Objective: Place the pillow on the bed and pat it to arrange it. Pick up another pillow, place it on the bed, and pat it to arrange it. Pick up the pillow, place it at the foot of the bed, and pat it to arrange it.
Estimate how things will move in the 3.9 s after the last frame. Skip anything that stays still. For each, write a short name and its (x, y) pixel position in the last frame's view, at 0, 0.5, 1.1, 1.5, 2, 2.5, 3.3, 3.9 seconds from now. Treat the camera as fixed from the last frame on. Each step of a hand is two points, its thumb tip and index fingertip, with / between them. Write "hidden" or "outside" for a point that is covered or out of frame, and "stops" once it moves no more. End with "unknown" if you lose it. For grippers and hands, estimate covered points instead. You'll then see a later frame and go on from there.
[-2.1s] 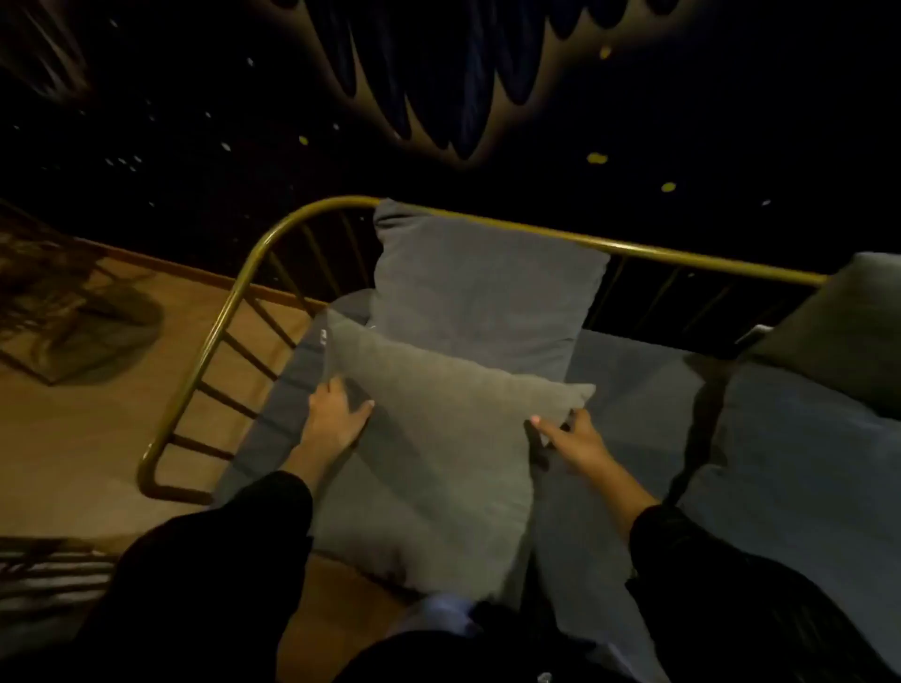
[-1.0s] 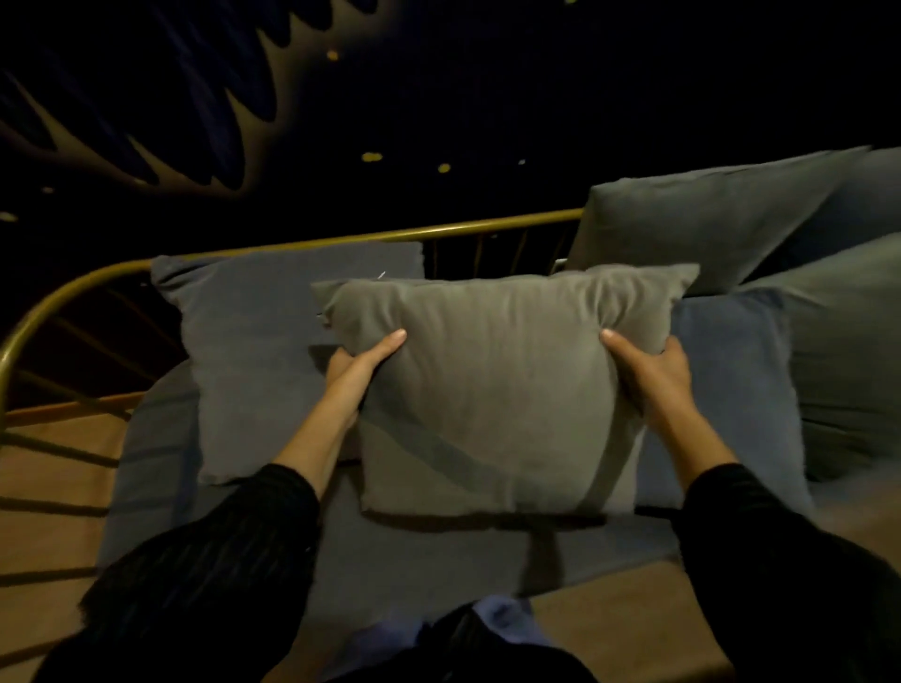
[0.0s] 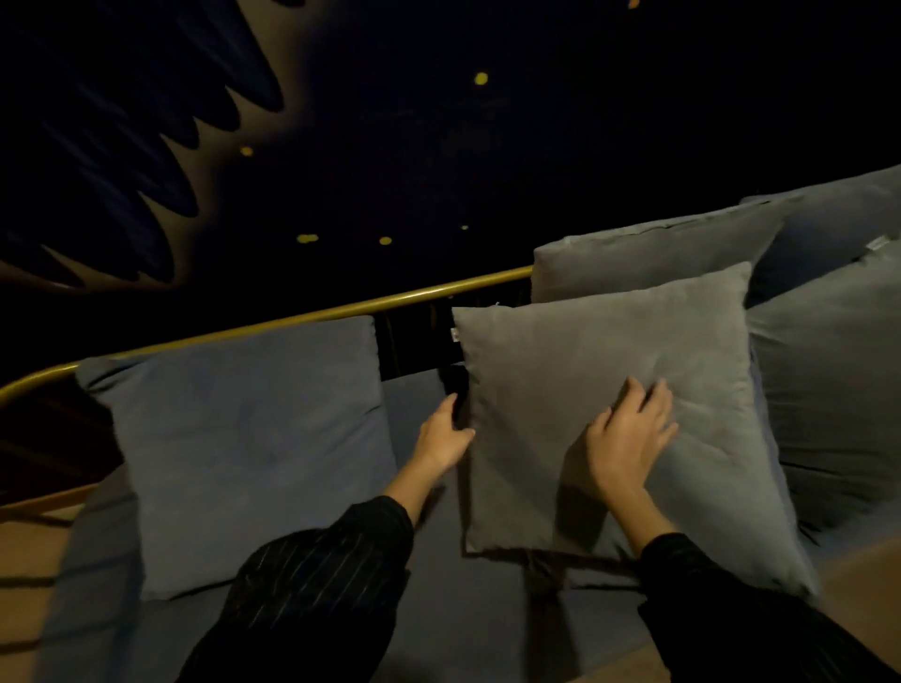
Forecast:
gray-green square pillow: (619, 423) (619, 423) (619, 423) (619, 423) (619, 423) (619, 423) (589, 424) (406, 558)
blue-gray square pillow: (253, 451) (241, 444) (229, 435) (188, 386) (200, 398) (206, 388) stops
left hand: (471, 429)/(452, 392) (171, 445)/(148, 440) (135, 419)/(113, 414) (54, 388)/(21, 377) (111, 446)/(89, 472) (476, 420)/(448, 414) (506, 376)/(497, 385) (236, 568)/(242, 539)
right hand: (605, 418)/(633, 384) (307, 400)/(346, 379) (286, 378)/(338, 369) (239, 340)/(300, 332) (281, 380)/(311, 377) (559, 405)/(567, 395) (671, 372)/(737, 359) (462, 501)/(499, 498)

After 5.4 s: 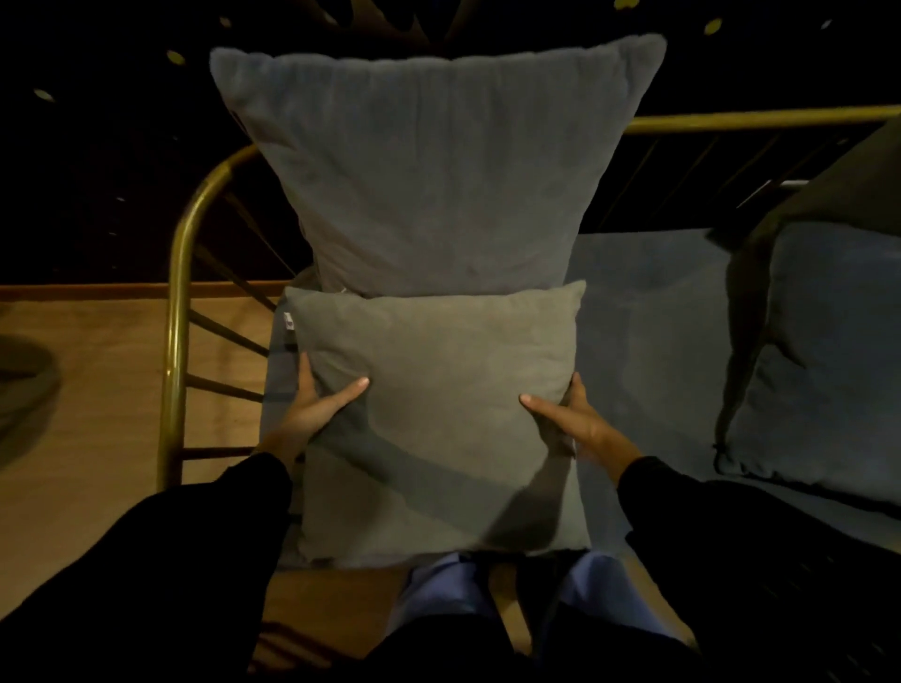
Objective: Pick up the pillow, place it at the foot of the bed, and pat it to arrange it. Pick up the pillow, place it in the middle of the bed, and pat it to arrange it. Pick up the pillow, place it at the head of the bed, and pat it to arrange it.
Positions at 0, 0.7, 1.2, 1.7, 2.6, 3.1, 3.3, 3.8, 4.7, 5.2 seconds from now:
gray-green square pillow: (442, 420) (449, 441) (440, 418) stops
blue-gray square pillow: (831, 359) (831, 359) (831, 359) (831, 359) outside outside outside outside outside outside
gray-green square pillow: (845, 190) (845, 190) (845, 190) (845, 190) (845, 190) (845, 190) (845, 190) (845, 190) (850, 195) (822, 200)
left hand: (373, 375)/(312, 349) (398, 399)/(337, 373) (583, 385)/(570, 361) outside/(848, 322) (897, 303)/(800, 306) outside/(814, 323) (877, 335)/(780, 339) (809, 355)/(723, 359) outside/(899, 133) outside
right hand: (514, 399)/(559, 372) (512, 404)/(559, 391) (612, 374)/(622, 344) outside outside outside outside outside outside outside

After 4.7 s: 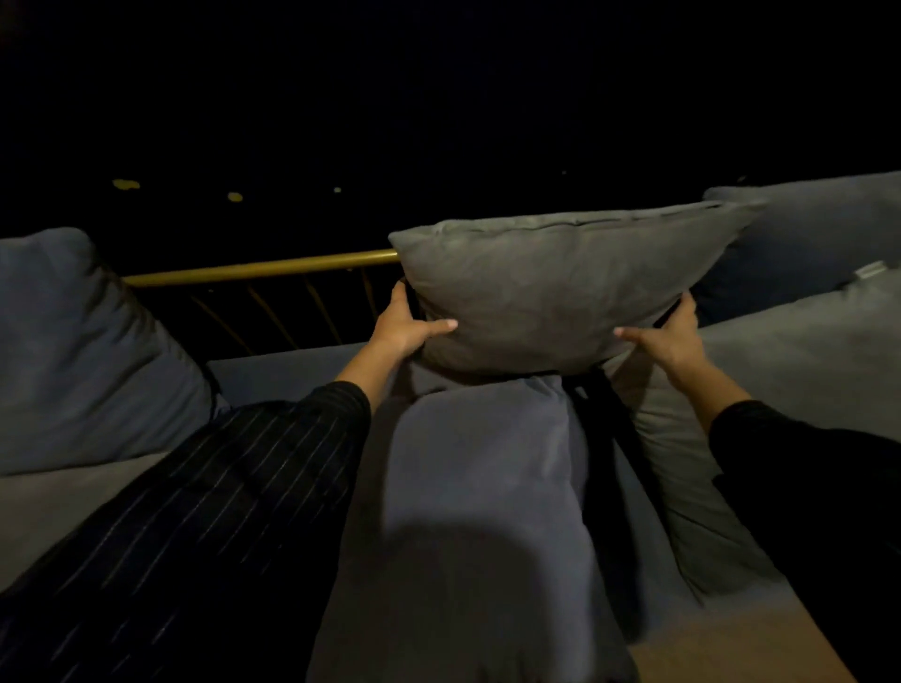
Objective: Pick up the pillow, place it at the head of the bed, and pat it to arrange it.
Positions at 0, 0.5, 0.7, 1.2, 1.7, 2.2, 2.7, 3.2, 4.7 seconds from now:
gray-green square pillow: (549, 293) (541, 289) (512, 279) (467, 295) (442, 297) (390, 285) (344, 284) (422, 251) (417, 304)
left hand: (456, 319)/(402, 277) (472, 289)/(435, 260) (434, 263)/(410, 244) (353, 240)/(326, 245) (292, 277)/(273, 284) (358, 232)/(291, 193) (267, 230)/(218, 201) (281, 204)/(246, 201) (289, 243)/(252, 258)
right hand: (610, 329)/(675, 292) (623, 303)/(669, 269) (613, 274)/(652, 243) (555, 288)/(584, 255) (531, 269)/(562, 214) (480, 216)/(492, 191) (494, 233)/(501, 237) (572, 120)/(584, 109) (523, 230)/(539, 247)

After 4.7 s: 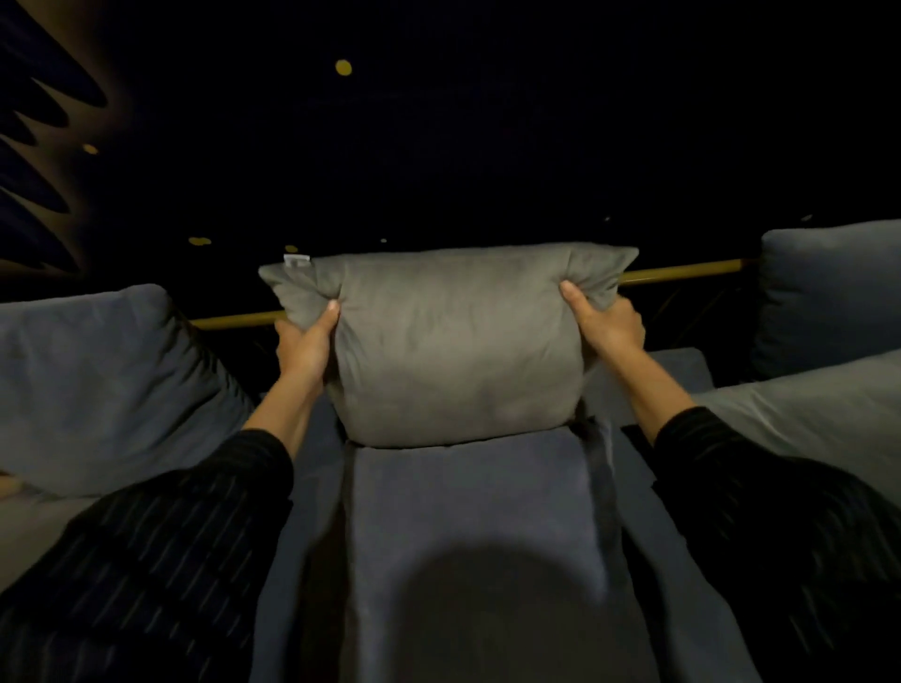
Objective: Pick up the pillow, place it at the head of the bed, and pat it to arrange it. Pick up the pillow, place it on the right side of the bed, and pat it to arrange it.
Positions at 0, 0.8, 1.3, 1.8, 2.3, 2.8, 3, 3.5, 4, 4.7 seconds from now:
gray-green square pillow: (824, 415) (824, 415) (824, 415) (824, 415) outside outside outside outside outside outside
blue-gray square pillow: (833, 296) (833, 296) (833, 296) (833, 296) (833, 296) (833, 296) (833, 296) (833, 296) (833, 296) outside
left hand: (338, 297)/(304, 307) (347, 310)/(318, 323) (551, 443)/(545, 451) (780, 467)/(735, 440) outside/(834, 367) outside/(855, 370) outside/(847, 379) outside/(855, 490) outside/(825, 450) (853, 337)/(785, 308)
right hand: (565, 282)/(582, 296) (557, 298)/(597, 306) (640, 436)/(641, 446) outside outside outside outside outside outside outside

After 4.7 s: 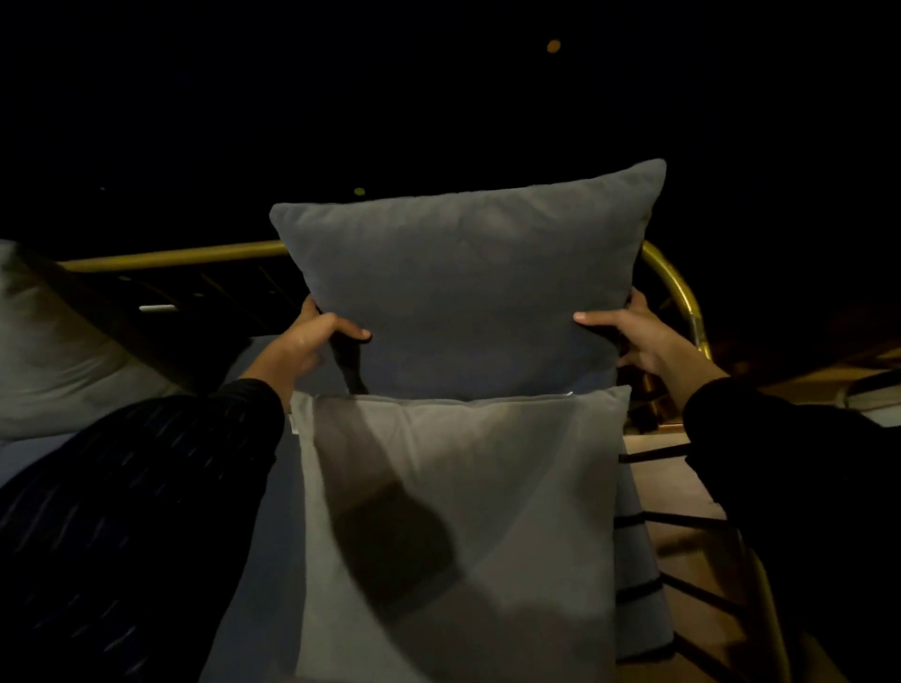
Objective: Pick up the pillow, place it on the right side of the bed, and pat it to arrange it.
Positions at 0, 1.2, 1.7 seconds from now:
blue-gray square pillow: (476, 289) (446, 273) (445, 279)
left hand: (367, 333)/(339, 295) (323, 313)/(289, 252) (328, 304)/(281, 277)
right hand: (569, 313)/(618, 288) (531, 296)/(576, 265) (526, 297)/(571, 279)

